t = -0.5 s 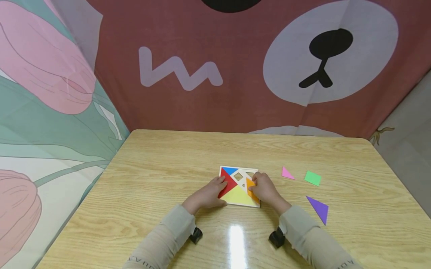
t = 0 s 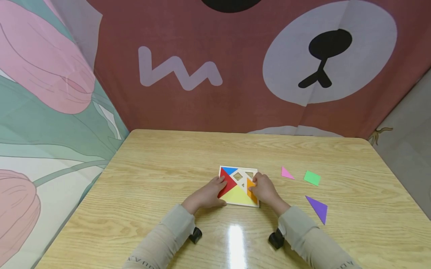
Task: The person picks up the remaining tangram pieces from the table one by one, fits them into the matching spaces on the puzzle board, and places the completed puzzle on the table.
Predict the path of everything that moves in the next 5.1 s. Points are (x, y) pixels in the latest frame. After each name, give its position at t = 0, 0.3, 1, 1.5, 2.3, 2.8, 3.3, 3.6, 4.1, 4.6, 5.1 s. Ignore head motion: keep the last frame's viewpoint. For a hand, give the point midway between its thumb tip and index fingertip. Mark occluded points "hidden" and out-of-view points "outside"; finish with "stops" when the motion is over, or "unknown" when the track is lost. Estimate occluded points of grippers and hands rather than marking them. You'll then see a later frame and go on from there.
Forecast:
right hand: (253, 186) (253, 187) (255, 187) (255, 188) (264, 185) (271, 184) (277, 183) (281, 182) (288, 182) (294, 180) (300, 179)

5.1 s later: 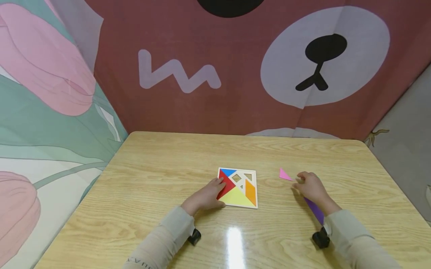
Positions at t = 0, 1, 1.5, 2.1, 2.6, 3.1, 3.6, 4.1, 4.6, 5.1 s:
right hand: (298, 180) (309, 180) (310, 180) (309, 179) (309, 178) (309, 179) (306, 180) (308, 180) (309, 180) (302, 178)

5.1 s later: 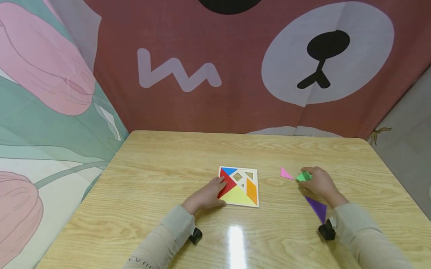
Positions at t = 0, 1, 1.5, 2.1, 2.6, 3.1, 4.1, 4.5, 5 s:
green square tangram piece: (304, 176) (294, 177) (289, 177) (283, 177) (277, 176) (272, 176) (263, 177) (261, 177) (257, 177)
right hand: (303, 177) (293, 176) (289, 176) (282, 175) (277, 176) (273, 176) (264, 177) (262, 178) (257, 177)

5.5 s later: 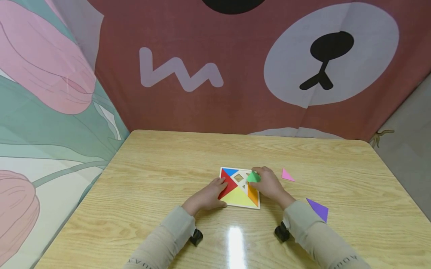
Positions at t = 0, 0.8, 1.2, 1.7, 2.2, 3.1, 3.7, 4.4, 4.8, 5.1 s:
green square tangram piece: (253, 177) (250, 177) (248, 177) (245, 177) (244, 177) (242, 177) (240, 177) stops
right hand: (252, 177) (249, 177) (247, 177) (245, 177) (243, 177) stops

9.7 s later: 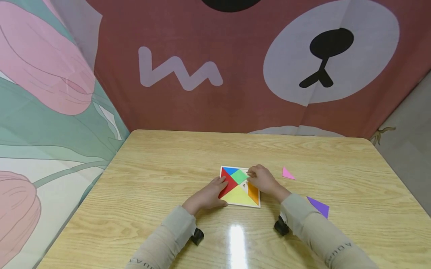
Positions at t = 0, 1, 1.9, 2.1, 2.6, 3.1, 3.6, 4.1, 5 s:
right hand: (249, 176) (262, 179) (271, 174) (273, 173) (277, 173) (282, 172) (286, 171) (287, 172) (287, 176)

